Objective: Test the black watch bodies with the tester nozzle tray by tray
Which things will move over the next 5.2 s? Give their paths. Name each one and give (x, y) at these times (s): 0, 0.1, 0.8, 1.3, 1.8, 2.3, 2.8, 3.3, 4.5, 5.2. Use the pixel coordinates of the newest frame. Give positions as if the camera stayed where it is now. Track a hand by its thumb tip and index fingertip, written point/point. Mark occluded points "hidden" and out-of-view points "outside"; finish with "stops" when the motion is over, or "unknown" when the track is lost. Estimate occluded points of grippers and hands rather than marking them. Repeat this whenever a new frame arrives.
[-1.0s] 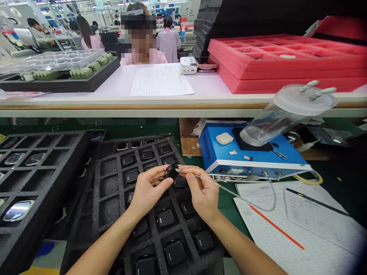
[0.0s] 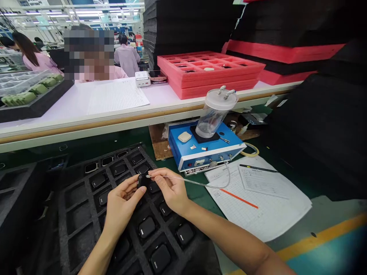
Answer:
tester nozzle with clear tube: (149, 176) (150, 176) (150, 175) (150, 175) (150, 176) (150, 175) (150, 176) (150, 175) (151, 175) (151, 189)
black watch body: (143, 180) (143, 180) (143, 180) (144, 180) (144, 180) (144, 180) (144, 180) (144, 180) (145, 179) outside
left hand: (148, 186)/(142, 175) (148, 186)/(142, 175) (149, 184)/(140, 174) (149, 185)/(141, 174) (149, 186)/(142, 175) (150, 186)/(142, 175) (150, 185)/(142, 174) (150, 186)/(142, 175) (150, 185)/(143, 173) outside
right hand: (156, 177)/(151, 177) (156, 176)/(151, 176) (156, 175)/(150, 174) (156, 175)/(150, 175) (156, 176)/(150, 176) (156, 176)/(151, 175) (156, 176)/(151, 175) (156, 176)/(151, 175) (156, 175)/(150, 174) (156, 189)/(155, 188)

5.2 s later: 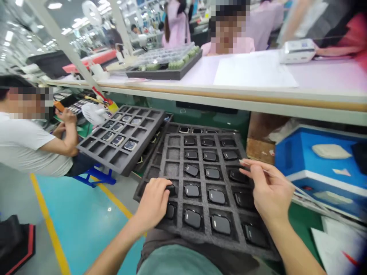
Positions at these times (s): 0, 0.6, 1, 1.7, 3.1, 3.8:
tester nozzle with clear tube: (242, 162) (237, 164) (234, 165) (248, 153) (243, 154) (249, 150)
black watch body: hidden hidden (125, 116) (237, 155) (235, 154) (236, 149)
left hand: (166, 190)/(171, 184) (105, 106)/(106, 106) (126, 114)/(125, 114) (239, 161)/(238, 152) (236, 161)/(239, 152) (238, 158)/(236, 149)

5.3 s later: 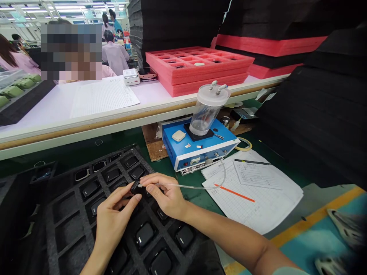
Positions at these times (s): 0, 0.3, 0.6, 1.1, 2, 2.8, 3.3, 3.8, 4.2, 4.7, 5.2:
tester nozzle with clear tube: (141, 185) (140, 186) (140, 186) (141, 186) (142, 184) (146, 196) (148, 188) (146, 189) (141, 187) stops
black watch body: (136, 186) (136, 188) (136, 188) (136, 186) (137, 185) (91, 267) (79, 268) stops
black watch body: hidden hidden hidden hidden hidden hidden hidden outside (119, 195) (131, 193) (133, 193)
left hand: (141, 195)/(137, 183) (141, 196)/(137, 183) (141, 196)/(137, 184) (141, 195)/(137, 183) (141, 196)/(137, 184) outside/(90, 260) outside outside (125, 200)/(121, 185) (132, 195)/(129, 189) (135, 198)/(131, 191)
right hand: (147, 186)/(141, 188) (147, 187)/(140, 189) (147, 187)/(141, 189) (146, 187)/(140, 189) (146, 186)/(140, 187) (151, 196)/(150, 193) (154, 191)/(152, 186) (150, 193)/(150, 186) (151, 189)/(146, 190) stops

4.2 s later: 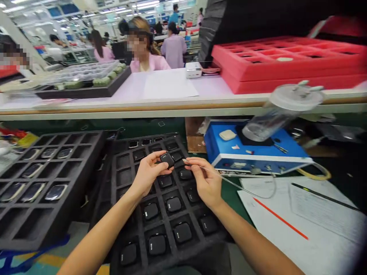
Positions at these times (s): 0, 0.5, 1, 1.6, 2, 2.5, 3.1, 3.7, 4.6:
black watch body: (167, 160) (174, 163) stops
left hand: (172, 165)/(168, 154) (176, 164)/(172, 160) (177, 167)/(173, 162) (178, 167)/(174, 162) (178, 168)/(174, 161) stops

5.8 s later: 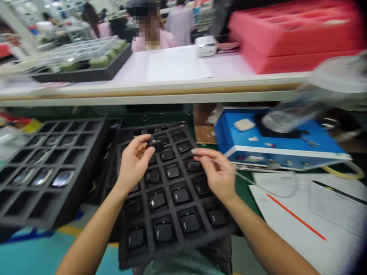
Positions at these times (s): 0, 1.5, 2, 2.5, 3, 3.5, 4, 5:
black foam grid tray: (49, 162) outside outside (128, 208) stops
silver-framed watch body: (62, 179) (49, 197) outside (176, 205) (178, 202) (76, 171) stops
silver-framed watch body: (23, 177) outside outside (119, 215) (84, 216) (51, 216) (58, 215) (57, 215)
silver-framed watch body: (39, 157) outside outside (116, 191) (116, 191) (116, 191) (125, 188) (65, 192)
silver-framed watch body: (36, 141) (3, 169) (77, 186) (83, 154) stops
silver-framed watch body: (52, 141) outside (27, 228) (122, 167) stops
silver-framed watch body: (68, 141) (40, 166) (63, 223) (143, 166) stops
silver-framed watch body: (42, 177) outside outside (151, 208) stops
left hand: (152, 150)/(149, 141) (31, 260)/(41, 238) outside (116, 209)/(112, 213) (128, 221)/(130, 210) (47, 219)/(63, 210) (49, 210)/(63, 200) (57, 191)/(69, 183)
right hand: (201, 158)/(195, 154) (27, 188)/(51, 200) unknown

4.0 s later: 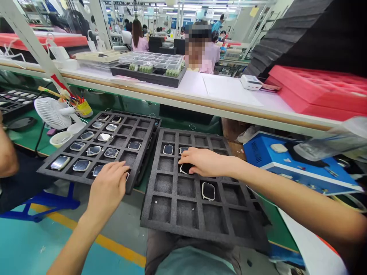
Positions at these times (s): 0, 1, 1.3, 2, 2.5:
silver-framed watch body: (186, 168) (127, 160) stops
silver-framed watch body: (184, 150) (184, 150) (183, 151) (144, 123) (144, 123)
left hand: (129, 167)/(133, 164) (126, 156)/(131, 153) (132, 155)/(133, 155) (205, 177)/(195, 171) (222, 200)/(208, 191)
right hand: (191, 171)/(181, 167) (170, 140)/(169, 139) (187, 156)/(185, 152) (167, 124)/(168, 125) (198, 154)/(201, 154)

